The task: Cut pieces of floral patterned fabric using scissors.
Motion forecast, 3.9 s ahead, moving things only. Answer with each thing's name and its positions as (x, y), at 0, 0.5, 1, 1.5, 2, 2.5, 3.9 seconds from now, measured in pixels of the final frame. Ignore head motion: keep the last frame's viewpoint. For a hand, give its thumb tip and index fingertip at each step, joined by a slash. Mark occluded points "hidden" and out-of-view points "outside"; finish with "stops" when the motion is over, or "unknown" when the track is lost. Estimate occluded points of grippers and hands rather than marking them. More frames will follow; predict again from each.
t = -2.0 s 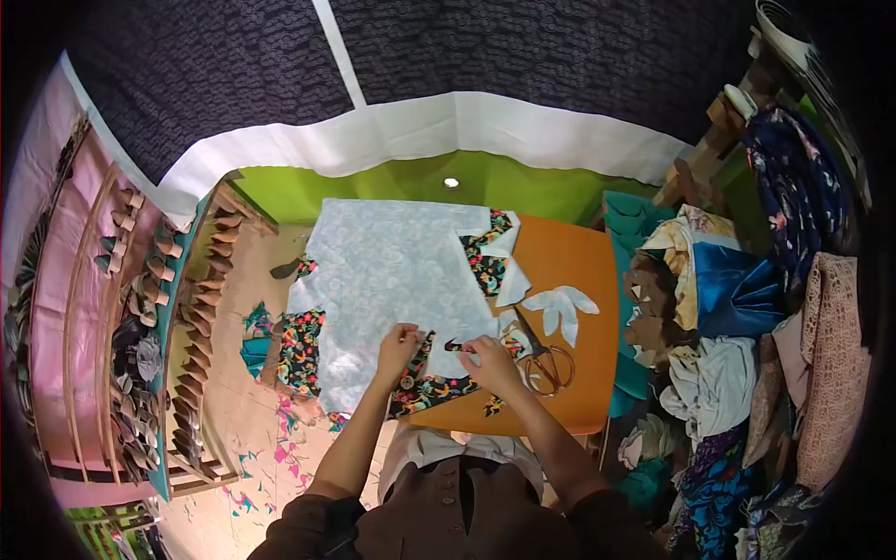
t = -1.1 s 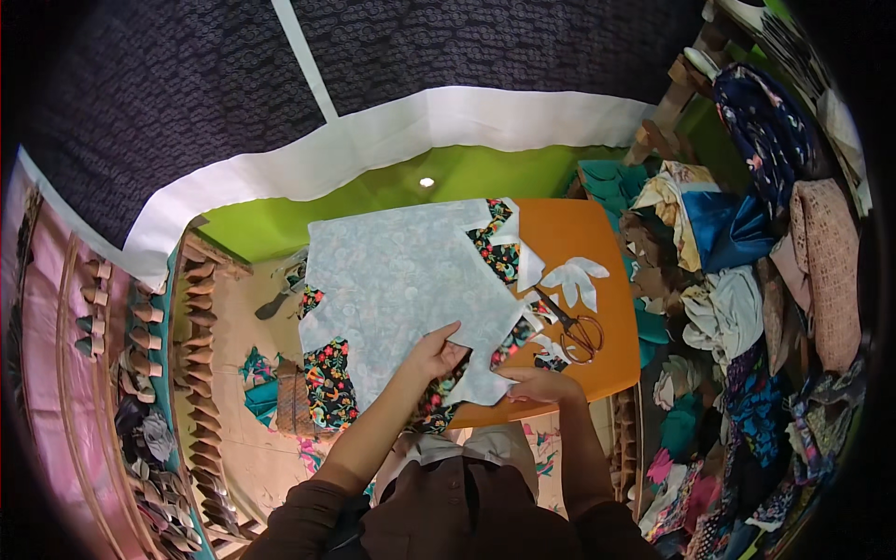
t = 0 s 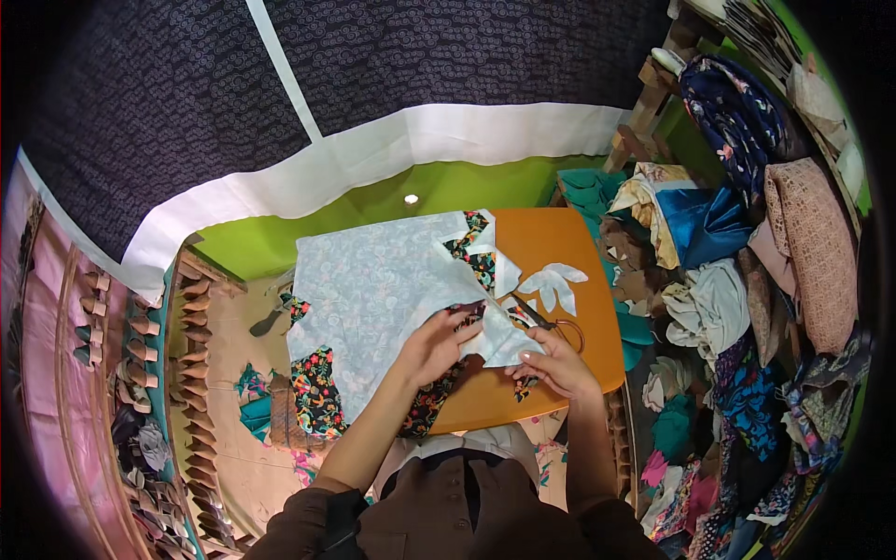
large floral fabric sheet with pale reverse side: (395, 301) (402, 304) (406, 308) (409, 305) (414, 303) (417, 302) (421, 306)
large metal tailor's scissors: (546, 325) (546, 325) (546, 325) (546, 325) (548, 328) (551, 325) (541, 359)
left hand: (443, 311)/(470, 302) (490, 335)/(487, 326) (489, 336)/(485, 330) (492, 330)/(477, 316) (480, 327)/(476, 320) (491, 322)/(480, 318) (522, 339)/(500, 321)
right hand: (523, 352)/(513, 337) (535, 375)/(517, 339) (545, 375)/(522, 356) (551, 359)/(551, 333) (548, 352)/(551, 333) (554, 349)/(563, 323) (538, 363)/(521, 368)

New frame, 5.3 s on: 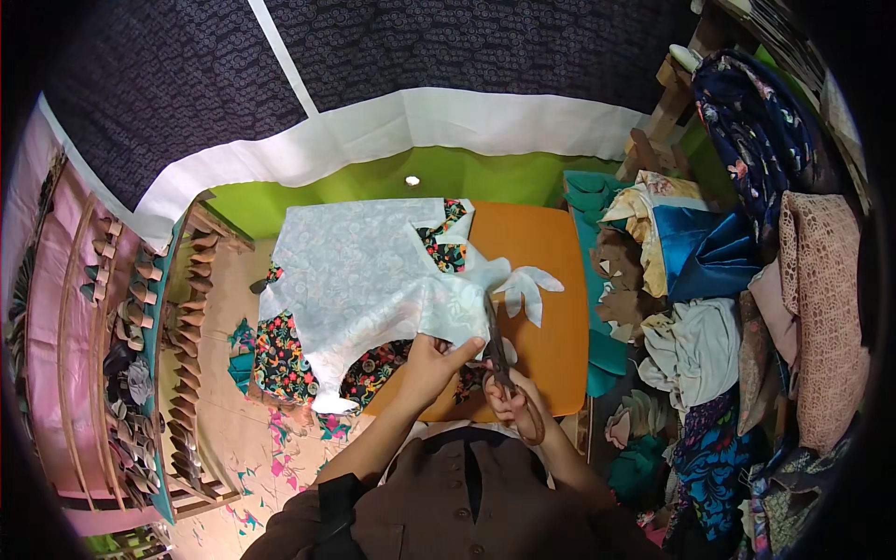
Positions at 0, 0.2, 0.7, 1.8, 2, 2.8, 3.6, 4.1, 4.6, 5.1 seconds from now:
large metal tailor's scissors: (501, 364) (505, 364) (503, 366) (503, 372) (501, 368) (505, 383) (504, 386) (511, 395) stops
left hand: (478, 342)/(464, 315) (483, 348)/(466, 315) (486, 351)/(471, 325) (465, 374)/(466, 339) (466, 372)/(464, 333) (452, 391)/(467, 350) (444, 399)/(469, 368) (447, 402)/(462, 384) (439, 402)/(457, 383) (436, 402)/(444, 390)
right hand: (510, 379)/(481, 377) (515, 380)/(484, 365) (516, 387)/(487, 370) (507, 375)/(485, 379) (501, 374)/(481, 376) (513, 392)/(497, 397) (514, 394)/(499, 405) (524, 402)/(507, 409) (524, 410)/(506, 412) (518, 403)/(499, 410)

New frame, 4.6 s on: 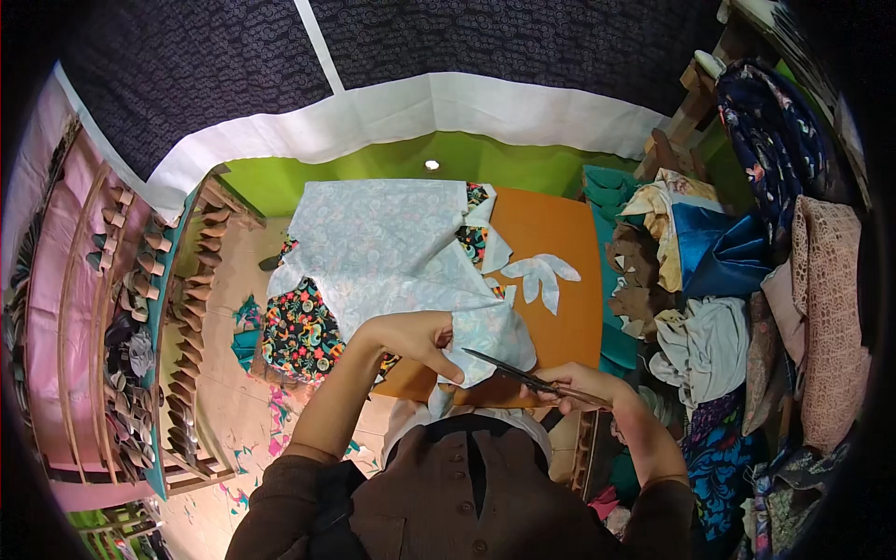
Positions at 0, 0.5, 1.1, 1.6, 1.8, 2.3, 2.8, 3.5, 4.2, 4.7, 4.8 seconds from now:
large metal tailor's scissors: (529, 378) (524, 377) (522, 376) (519, 378) (515, 378) (509, 382) (504, 383) (500, 380) (520, 336) (549, 309) (545, 309)
left hand: (458, 380)/(477, 361) (453, 380)/(462, 368) (469, 383)/(469, 379) (456, 391)/(475, 375) (452, 391)/(477, 373) (454, 394)/(461, 381) (450, 394)/(456, 382) (445, 392)/(469, 378) (468, 361)/(481, 332) (465, 318)/(469, 309) (472, 319)/(480, 320)
right hand: (541, 393)/(522, 395) (535, 386)/(516, 393) (528, 385)/(508, 393) (546, 391)/(507, 397) (563, 391)/(498, 396) (536, 384)/(495, 400) (556, 378)/(510, 408) (550, 363)/(497, 405) (564, 333)/(498, 350) (549, 312)/(531, 313) (534, 319)/(527, 312)

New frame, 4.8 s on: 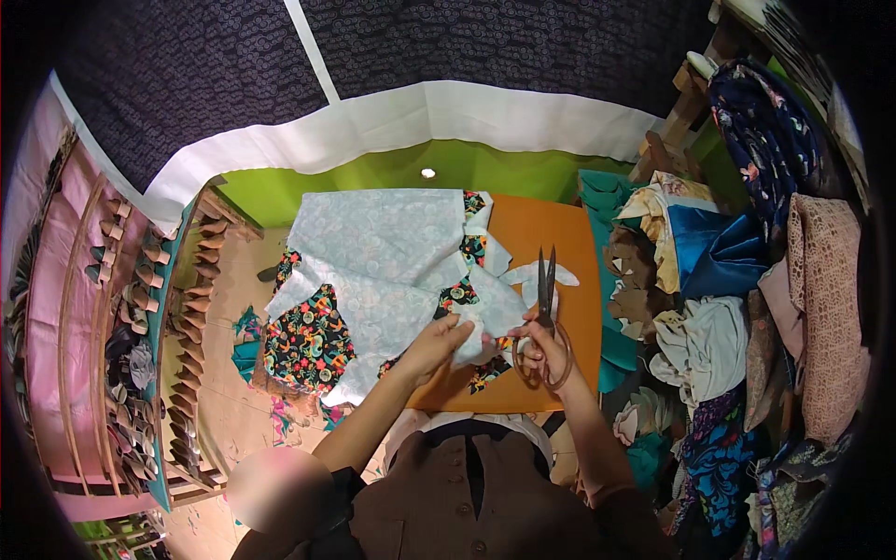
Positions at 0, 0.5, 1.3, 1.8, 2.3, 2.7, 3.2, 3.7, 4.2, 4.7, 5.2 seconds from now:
large floral fabric sheet with pale reverse side: (388, 287) (384, 288) (392, 285) (396, 284) (399, 285) (401, 287) (400, 287) (402, 289) stops
large metal tailor's scissors: (545, 315) (529, 309) (558, 306) (549, 329) (535, 342) (536, 343) (535, 344) (538, 345) (543, 346) (545, 349) (548, 353)
left hand: (472, 327)/(480, 327) (493, 339)/(497, 333) (504, 358)/(499, 355) (505, 324)/(502, 322) (514, 306)/(504, 307) (518, 305)/(506, 307) (519, 306)/(508, 309) (522, 309)/(511, 312) (528, 310)/(516, 315) (529, 317)/(516, 320) (530, 313)/(522, 309)
right hand: (534, 325)/(526, 318) (505, 334)/(513, 318) (529, 323)/(536, 304) (555, 342)/(526, 315) (544, 383)/(517, 341) (544, 388)/(520, 340) (534, 397)/(522, 341) (544, 399)/(524, 337) (549, 395)/(523, 344) (556, 396)/(525, 348) (556, 404)/(531, 354)

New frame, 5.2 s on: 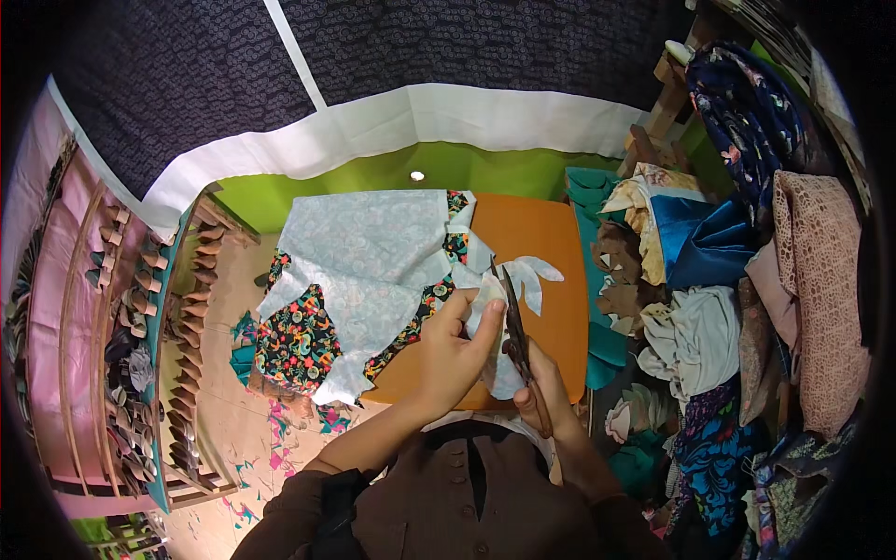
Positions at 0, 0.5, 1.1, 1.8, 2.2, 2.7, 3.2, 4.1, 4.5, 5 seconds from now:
large metal tailor's scissors: (518, 343) (523, 340) (527, 336) (527, 339) (526, 342) (516, 345) (513, 347) (533, 317) (520, 321) (535, 299)
left hand: (497, 303)/(491, 300) (505, 307)/(499, 302) (507, 310)/(502, 309) (505, 305)/(498, 306) (503, 312)/(494, 312) (494, 319)/(486, 315) (486, 321)/(477, 322) (475, 293)/(485, 296) (446, 285)/(464, 279) (467, 334)/(477, 341)
right hand: (522, 394)/(505, 346) (534, 390)/(506, 348) (550, 390)/(509, 351) (524, 362)/(511, 360) (539, 393)/(513, 361) (544, 393)/(503, 366) (521, 393)/(506, 366) (508, 335)/(513, 320) (502, 329)/(507, 322) (505, 325)/(515, 305)

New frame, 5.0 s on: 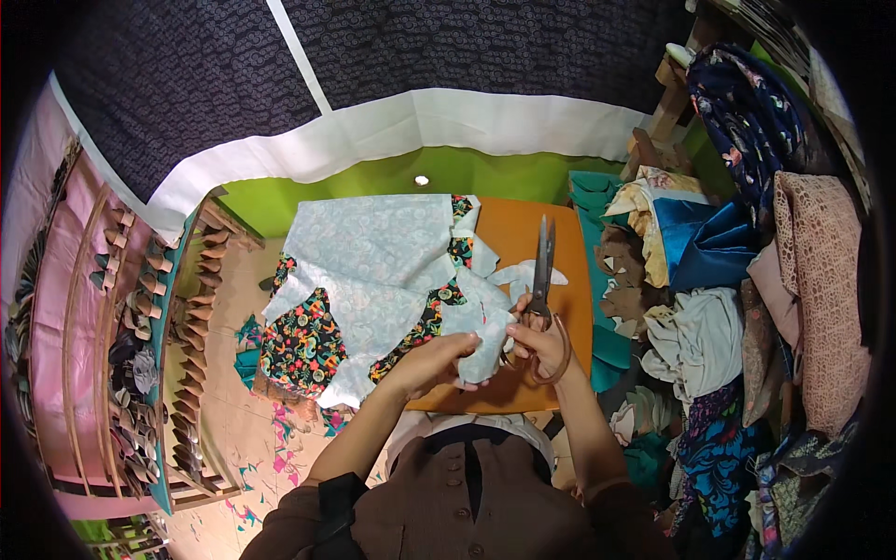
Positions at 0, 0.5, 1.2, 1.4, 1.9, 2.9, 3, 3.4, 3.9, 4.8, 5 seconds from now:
large metal tailor's scissors: (539, 302) (537, 292) (528, 316) (529, 320) (498, 361) stops
left hand: (471, 337)/(482, 344) (479, 340)/(467, 363) (476, 339)/(483, 330) (481, 339)/(474, 328) (471, 316)/(451, 326) (472, 317)/(450, 323) (472, 315)/(450, 321) (465, 312)/(441, 322) (467, 316)/(444, 322) stops
right hand: (509, 328)/(519, 308) (510, 307)/(514, 296) (498, 340)/(508, 324) (509, 337)/(506, 322) (497, 387)/(479, 362) (519, 381)/(488, 369) (518, 381)/(489, 372) (506, 384)/(491, 370) (498, 394)/(493, 375) (505, 400)/(492, 383) (504, 400)/(491, 383)

